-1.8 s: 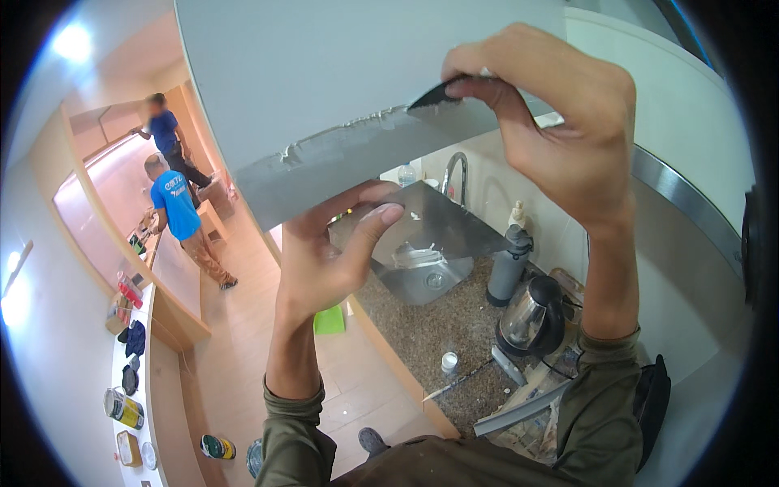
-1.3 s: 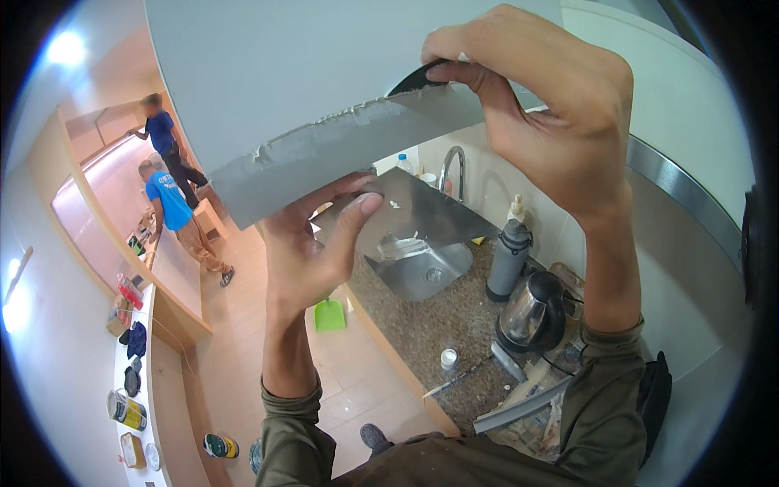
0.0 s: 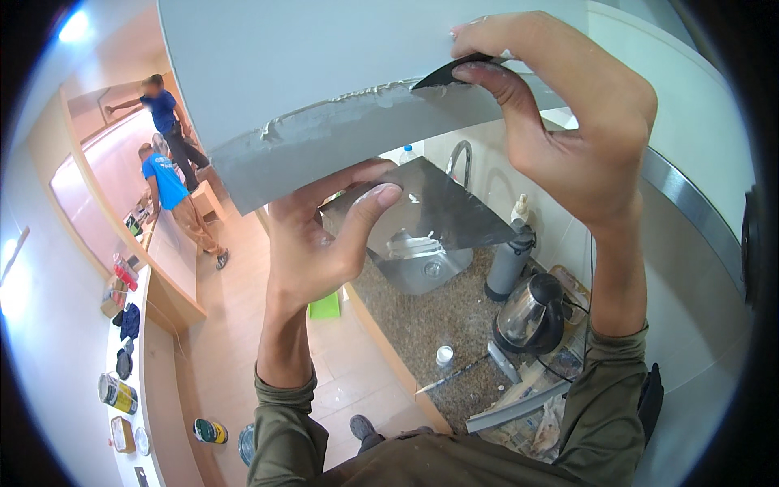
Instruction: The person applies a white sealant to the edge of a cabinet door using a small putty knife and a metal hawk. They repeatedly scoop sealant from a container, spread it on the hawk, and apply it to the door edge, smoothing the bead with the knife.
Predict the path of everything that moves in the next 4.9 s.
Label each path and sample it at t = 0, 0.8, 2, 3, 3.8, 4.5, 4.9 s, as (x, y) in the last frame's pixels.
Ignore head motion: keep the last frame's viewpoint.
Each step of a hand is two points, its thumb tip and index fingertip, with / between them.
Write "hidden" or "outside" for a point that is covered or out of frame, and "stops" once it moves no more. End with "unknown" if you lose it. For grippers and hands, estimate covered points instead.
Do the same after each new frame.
square metal hawk plate: (420, 212) (415, 212) (423, 217) (420, 216) (419, 215) (414, 208) (415, 242)
small black putty knife: (453, 73) (478, 65) (413, 66) (289, 103) (296, 100) outside (587, 223)
left hand: (388, 192)/(385, 174) (382, 193)/(368, 164) (390, 203)/(388, 175) (400, 195)/(400, 170) (397, 192)/(400, 171) (396, 183)/(397, 155) (374, 217)/(380, 207)
right hand: (492, 55)/(474, 37) (488, 54)/(484, 36) (421, 46)/(425, 18) (272, 101)/(282, 56) (272, 92)/(280, 62) outside (587, 216)/(599, 203)

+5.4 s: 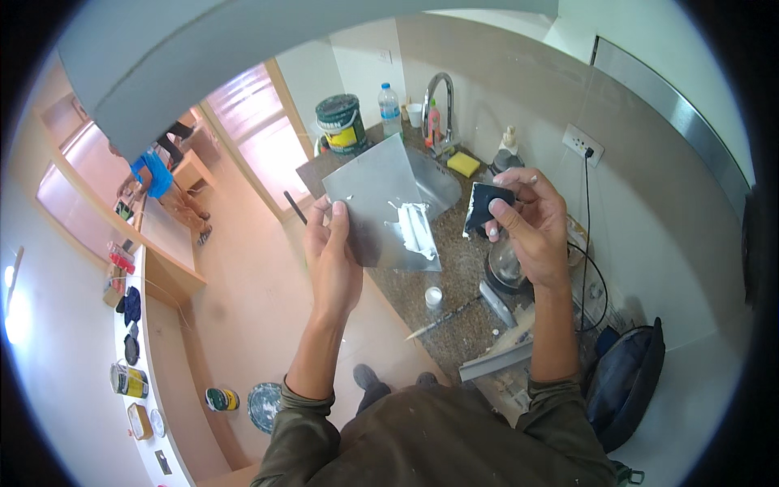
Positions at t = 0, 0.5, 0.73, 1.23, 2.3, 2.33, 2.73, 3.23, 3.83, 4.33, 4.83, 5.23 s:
square metal hawk plate: (383, 209) (395, 258) (410, 275) (367, 256) (393, 302) (395, 302) (378, 289) (375, 291) (371, 292) (378, 298) (369, 301) (366, 305)
small black putty knife: (489, 207) (470, 244) (438, 275) (448, 290) (403, 299) (399, 297) (395, 300) (387, 299) (389, 308) (387, 309) (386, 326) (387, 319)
left hand: (338, 205)/(347, 191) (362, 249)/(375, 241) (382, 261)/(392, 255) (331, 242)/(340, 235) (370, 282)/(369, 280) (370, 283)/(368, 280) (355, 271)/(352, 264) (351, 275)/(349, 268) (345, 275)/(343, 268) (352, 278)/(355, 274) (349, 284)/(348, 277) (344, 287)/(342, 279)
right hand: (497, 202)/(500, 181) (484, 260)/(485, 255) (451, 289)/(450, 281) (468, 302)/(458, 298) (433, 303)/(413, 298) (431, 300)/(411, 294) (422, 310)/(412, 297) (412, 313)/(398, 303) (413, 313)/(399, 307) (409, 318)/(396, 311) (410, 318)/(393, 313) (411, 326)/(398, 317)

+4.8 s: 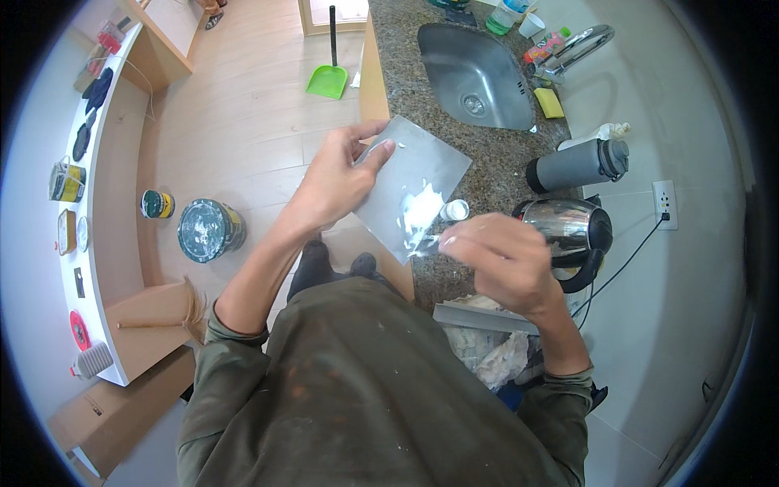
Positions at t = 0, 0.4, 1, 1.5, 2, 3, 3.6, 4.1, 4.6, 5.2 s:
square metal hawk plate: (408, 185) (403, 190) (412, 191) (408, 189) (403, 189) (403, 193) (373, 179) (417, 152) hidden hidden
small black putty knife: (430, 245) (438, 237) (431, 249) (430, 215) (422, 236) (456, 231) (487, 248) (662, 366) hidden hidden
left hand: (398, 150)/(393, 136) (390, 151)/(384, 135) (402, 153)/(397, 134) (394, 150)/(387, 133) (387, 147)/(381, 130) (381, 151)/(380, 140) (347, 137)/(348, 120) (374, 115)/(389, 106) unknown
right hand: (466, 254)/(454, 238) (463, 265)/(459, 248) (458, 266)/(452, 249) (461, 239)/(455, 220) (445, 262)/(439, 247) (477, 265)/(473, 250) (498, 254)/(498, 239) (639, 373)/(686, 362) unknown

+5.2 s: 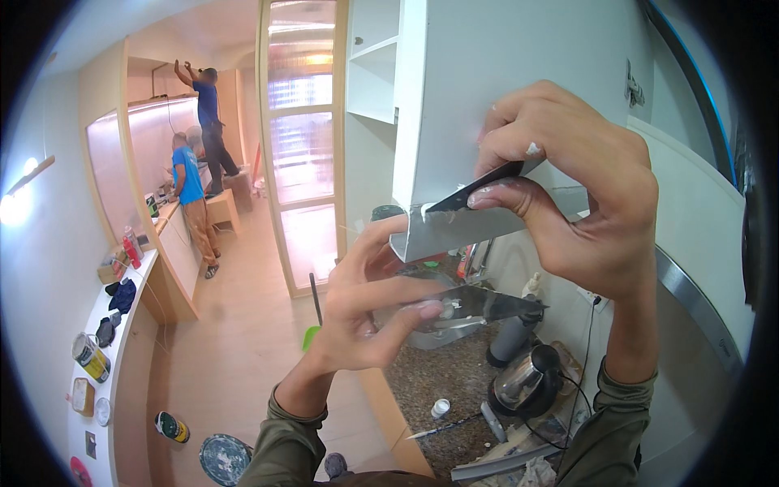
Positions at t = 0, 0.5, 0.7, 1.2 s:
small black putty knife: (475, 190) (495, 141) (512, 197) (514, 193)
left hand: (433, 307)/(445, 288) (428, 303)/(443, 283) (424, 295)/(437, 276) (418, 297)/(427, 278)
right hand: (499, 186)/(501, 167) (520, 142)/(514, 127) (544, 179)/(549, 173) (535, 194)/(537, 180)

